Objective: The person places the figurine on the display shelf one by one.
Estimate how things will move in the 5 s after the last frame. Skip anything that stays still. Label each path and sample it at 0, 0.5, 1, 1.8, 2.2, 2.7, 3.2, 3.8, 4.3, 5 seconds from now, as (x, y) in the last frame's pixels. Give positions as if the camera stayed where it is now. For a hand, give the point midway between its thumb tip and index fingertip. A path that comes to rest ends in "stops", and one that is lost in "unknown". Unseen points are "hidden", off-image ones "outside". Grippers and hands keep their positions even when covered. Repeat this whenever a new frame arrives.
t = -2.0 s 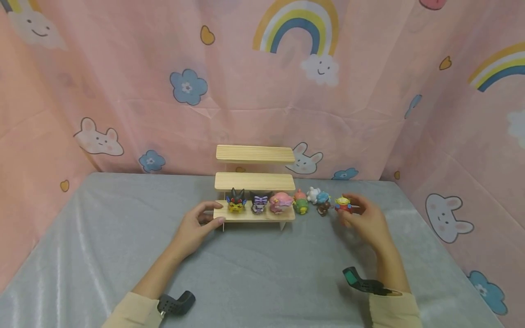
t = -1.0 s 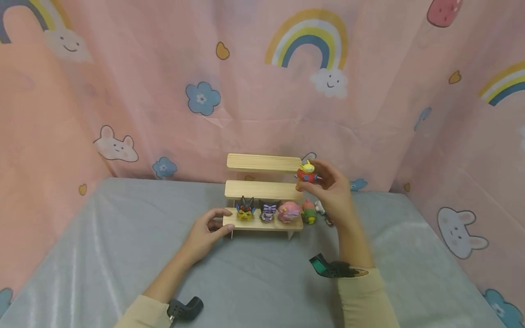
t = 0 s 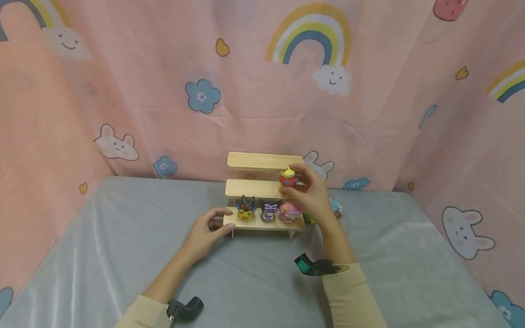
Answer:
yellow figurine with white and blue hood: (336, 208) (336, 208) (336, 208) (336, 208) (327, 203) (326, 203) (332, 192) (327, 187) (329, 184) (326, 183)
right hand: (292, 177) (292, 179) (304, 174) (334, 197) (332, 203) (331, 203) (336, 190) (339, 178) (331, 179) (332, 176)

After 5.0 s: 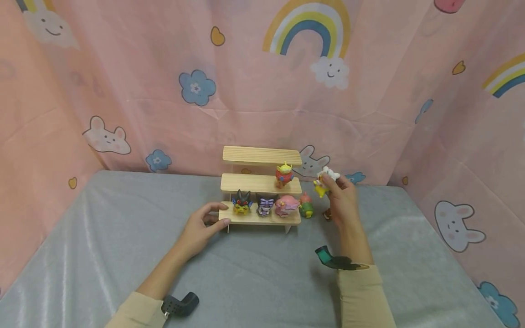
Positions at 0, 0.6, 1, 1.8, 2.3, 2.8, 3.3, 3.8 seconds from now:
yellow figurine with white and blue hood: (326, 180) (326, 176) (326, 168) (252, 165) (236, 165) (232, 172) stops
right hand: (329, 171) (337, 165) (335, 159) (257, 158) (238, 158) (233, 166) (232, 169) (236, 166)

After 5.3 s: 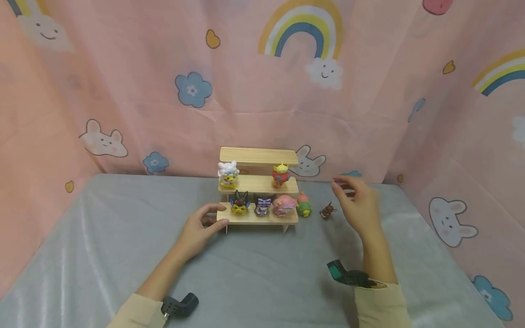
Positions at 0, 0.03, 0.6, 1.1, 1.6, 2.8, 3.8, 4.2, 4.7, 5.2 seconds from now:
small brown figurine: (327, 211) (327, 211) (327, 211) (328, 211) (328, 209) (311, 185) (256, 178) stops
right hand: (340, 181) (340, 183) (335, 204) (332, 204) (331, 203) (320, 176) (257, 175) (256, 176) (255, 176) (274, 158)

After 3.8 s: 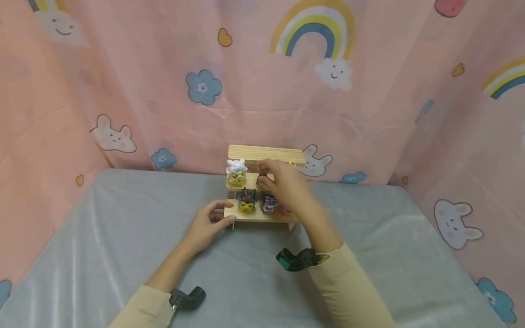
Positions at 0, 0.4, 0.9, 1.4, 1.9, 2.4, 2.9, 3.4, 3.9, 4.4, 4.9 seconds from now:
green figurine with pink hood: (313, 203) (313, 203) (313, 203) (313, 203) (313, 203) (313, 203) (312, 201) (316, 200) (319, 202) (321, 203) (327, 192)
right hand: (265, 173) (264, 174) (263, 174) (282, 157) (314, 170) (326, 178) (315, 194) (316, 196) (322, 195) (320, 194) (325, 185)

